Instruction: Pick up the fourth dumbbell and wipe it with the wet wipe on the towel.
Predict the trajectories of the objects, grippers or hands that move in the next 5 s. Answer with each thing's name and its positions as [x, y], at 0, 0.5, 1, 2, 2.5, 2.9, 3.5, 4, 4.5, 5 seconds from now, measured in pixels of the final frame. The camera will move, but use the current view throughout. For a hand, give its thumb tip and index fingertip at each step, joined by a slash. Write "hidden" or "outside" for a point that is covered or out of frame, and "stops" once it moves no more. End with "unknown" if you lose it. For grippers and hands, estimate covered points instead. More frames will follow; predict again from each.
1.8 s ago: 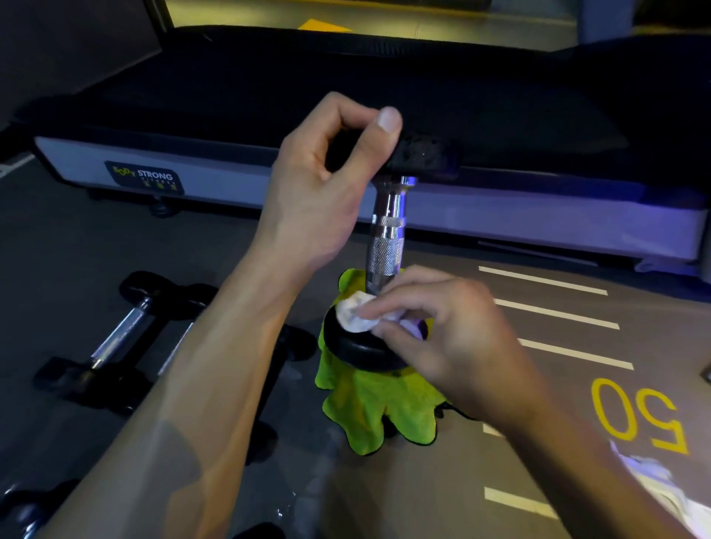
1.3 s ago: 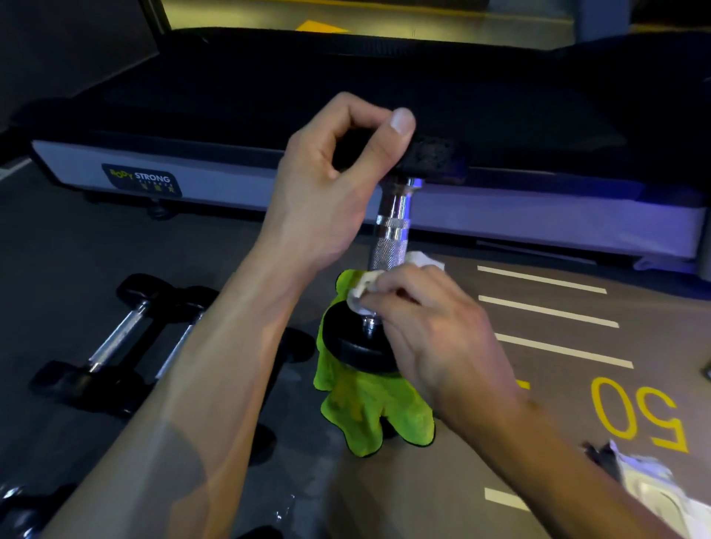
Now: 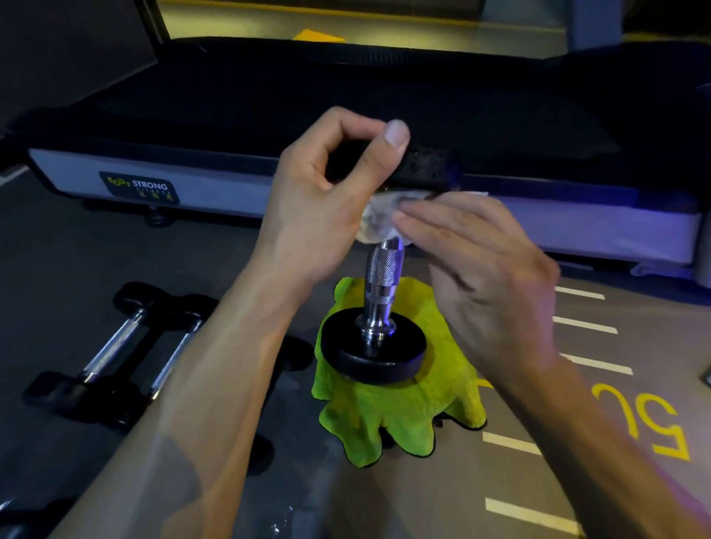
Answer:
black dumbbell with chrome handle: [384, 258] [379, 258] [382, 261] [386, 258] [364, 257] [369, 257] [368, 254] [369, 256] [369, 257] [381, 258]
white wet wipe: [387, 216] [420, 202] [408, 203] [347, 298] [421, 339] [383, 321] [394, 330] [402, 316] [376, 320] [347, 316]
left hand: [395, 130]/[394, 145] [400, 131]/[398, 142] [400, 132]/[395, 147] [396, 139]/[392, 151] [340, 136]/[358, 146] [347, 134]/[360, 147] [343, 131]/[358, 145] [346, 134]/[359, 147] [345, 135]/[358, 148] [371, 139]/[375, 153]
right hand: [433, 224]/[409, 205] [397, 262]/[373, 214] [407, 260]/[386, 217] [323, 349]/[319, 360] [431, 358]/[416, 333] [391, 313]/[394, 301] [412, 309]/[408, 297] [424, 297]/[423, 297] [381, 338]/[362, 328] [364, 369]/[346, 384]

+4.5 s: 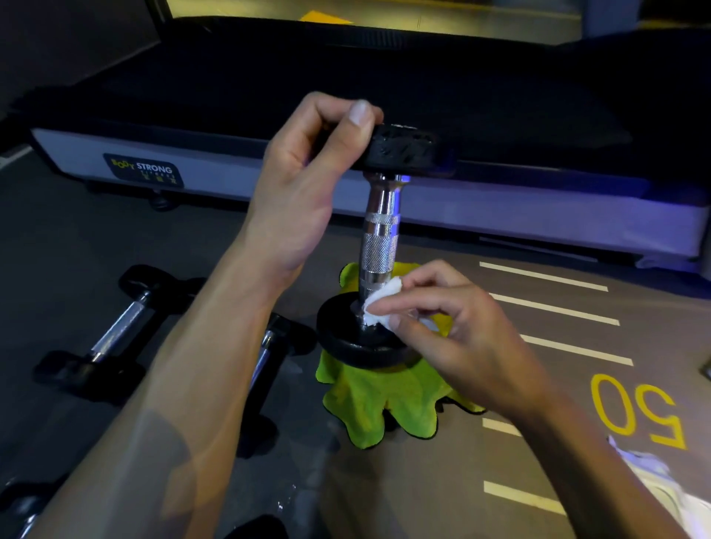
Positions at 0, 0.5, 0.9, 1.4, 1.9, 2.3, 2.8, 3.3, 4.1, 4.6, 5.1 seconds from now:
white wet wipe: [384, 303] [356, 298] [380, 312] [360, 280] [376, 226] [380, 215] [409, 216] [400, 199] [411, 211] [402, 204] [399, 201]
left hand: [359, 113]/[372, 127] [385, 119]/[388, 134] [366, 121]/[385, 126] [364, 112]/[383, 123] [355, 113]/[374, 126] [355, 109]/[370, 123] [363, 117]/[378, 129] [376, 110]/[378, 128] [386, 120]/[385, 129] [401, 116]/[400, 124] [393, 119]/[395, 126]
right hand: [389, 320]/[370, 311] [373, 350]/[354, 364] [392, 319]/[375, 325] [361, 289]/[352, 286] [393, 240]/[386, 232] [403, 232]/[393, 215] [411, 220]/[411, 203] [405, 206]/[407, 194] [394, 217]/[408, 199] [420, 218]/[430, 190] [414, 193]/[402, 193]

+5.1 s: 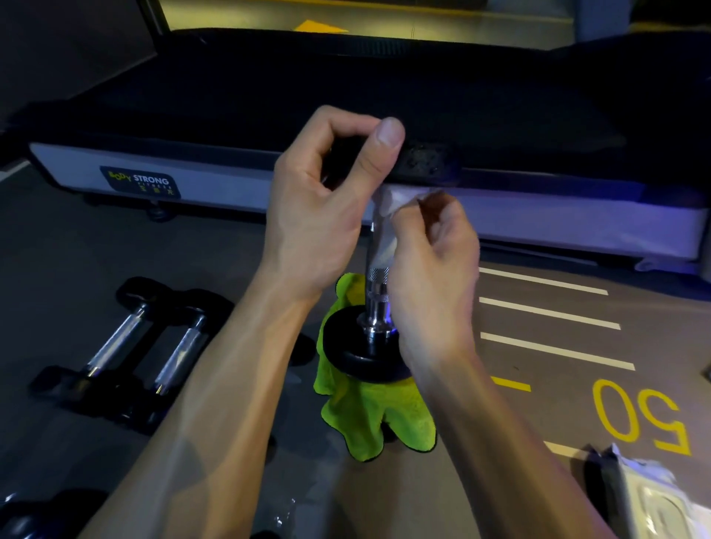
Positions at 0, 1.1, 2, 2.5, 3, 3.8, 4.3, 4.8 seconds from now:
black dumbbell with chrome handle: [384, 253] [385, 258] [388, 258] [383, 260] [383, 258] [388, 259] [376, 255] [371, 260]
white wet wipe: [391, 213] [394, 225] [390, 249] [386, 256] [405, 271] [394, 258] [374, 296] [401, 328]
left hand: [382, 134]/[384, 141] [389, 139]/[389, 143] [394, 137]/[387, 147] [385, 138]/[381, 146] [386, 140]/[382, 148] [403, 138]/[396, 149] [358, 131]/[362, 144] [352, 139]/[355, 148]
right hand: [406, 206]/[394, 205] [384, 225]/[376, 221] [346, 203]/[342, 199] [361, 222]/[356, 232] [420, 224]/[360, 230] [387, 272]/[382, 265] [357, 304]/[360, 297] [373, 359]/[378, 363]

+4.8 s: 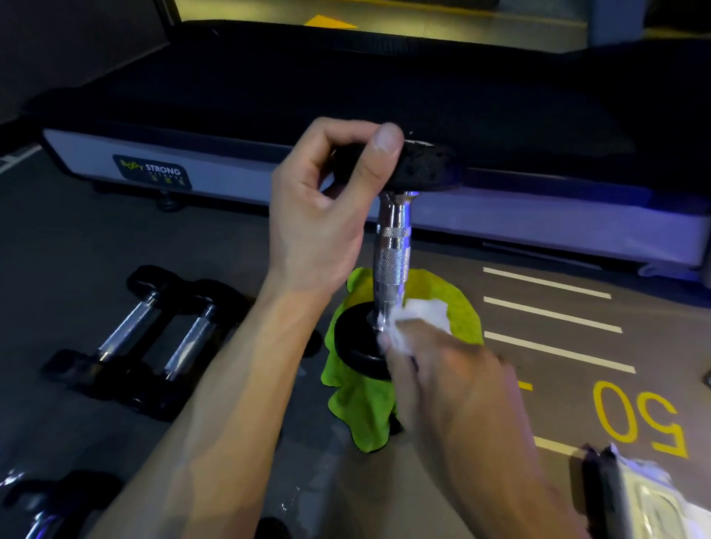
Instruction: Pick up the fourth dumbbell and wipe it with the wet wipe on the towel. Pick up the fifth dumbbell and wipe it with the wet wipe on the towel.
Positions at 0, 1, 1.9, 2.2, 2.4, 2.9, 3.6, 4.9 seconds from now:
black dumbbell with chrome handle: [393, 253] [379, 254] [338, 297] [155, 479] outside outside hidden outside
white wet wipe: [418, 320] [394, 329] [387, 354] [251, 455] [203, 487] [175, 507] [207, 503] [253, 492]
left hand: [381, 135]/[383, 144] [380, 155]/[368, 147] [360, 284]/[361, 274] [174, 468]/[183, 454] outside outside [159, 480]/[179, 475] outside
right hand: [388, 350]/[395, 353] [416, 335]/[395, 364] [404, 343]/[365, 345] [293, 399]/[244, 411] [216, 441]/[200, 447] [167, 484]/[169, 473] [239, 508]/[234, 467] [278, 467]/[286, 455]

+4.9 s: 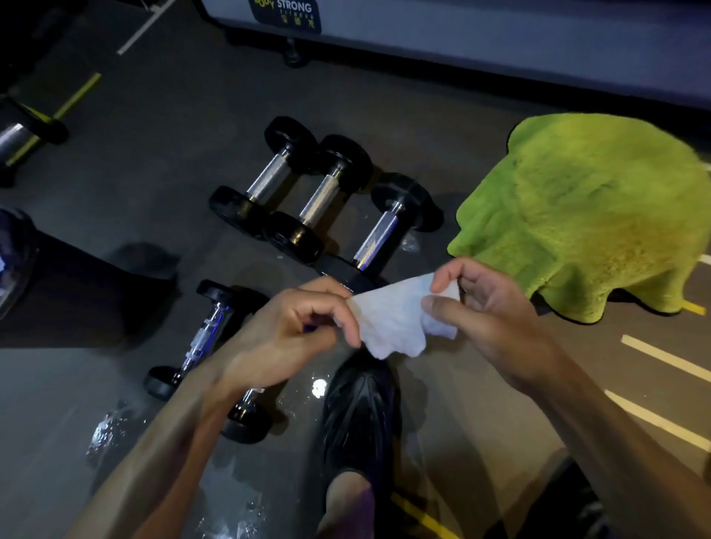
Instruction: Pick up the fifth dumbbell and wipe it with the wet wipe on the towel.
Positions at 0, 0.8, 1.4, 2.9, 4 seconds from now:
white wet wipe: [400, 315] [374, 324] [356, 333] [388, 288] outside
black dumbbell with chrome handle: [204, 338] [204, 338] [204, 338] [220, 296] outside
left hand: [335, 337]/[355, 345] [367, 309]/[384, 309] [347, 321]/[349, 309] [243, 260]/[238, 284] outside
right hand: [424, 301]/[433, 292] [405, 302]/[375, 300] [354, 344]/[355, 316] [391, 268]/[391, 287] outside

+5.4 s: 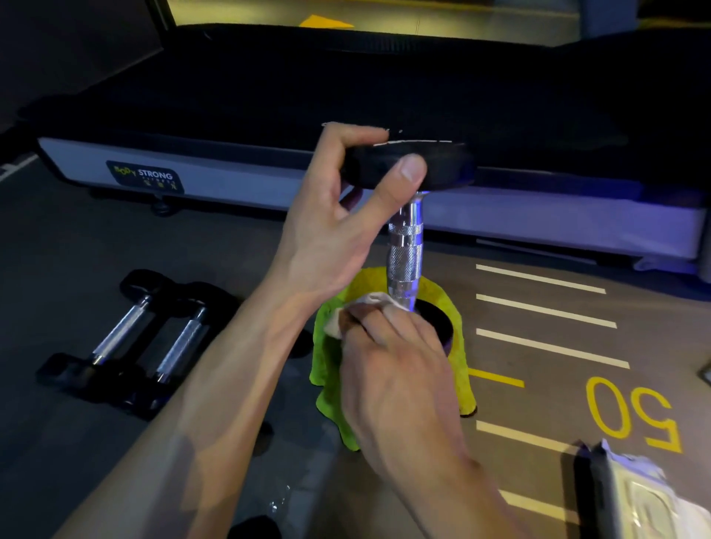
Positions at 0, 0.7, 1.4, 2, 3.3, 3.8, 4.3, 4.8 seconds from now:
white wet wipe: [358, 310] [488, 275] [485, 284] [444, 257] [415, 203] [436, 222] [420, 197] [416, 212]
black dumbbell with chrome handle: [405, 250] [401, 250] [430, 250] [432, 254] [420, 240] [418, 237] [411, 237] [407, 234]
left hand: [412, 165]/[391, 146] [409, 161]/[383, 148] [452, 162]/[423, 146] [458, 163]/[427, 149] [408, 133]/[416, 141] [403, 132]/[410, 137] [397, 131]/[403, 139] [396, 127]/[399, 140]
right hand: [351, 359]/[339, 334] [510, 266]/[482, 285] [489, 267]/[488, 264] [429, 252]/[413, 250] [432, 232]/[416, 205] [437, 231]/[429, 209] [438, 218]/[432, 193] [383, 274]/[390, 232]

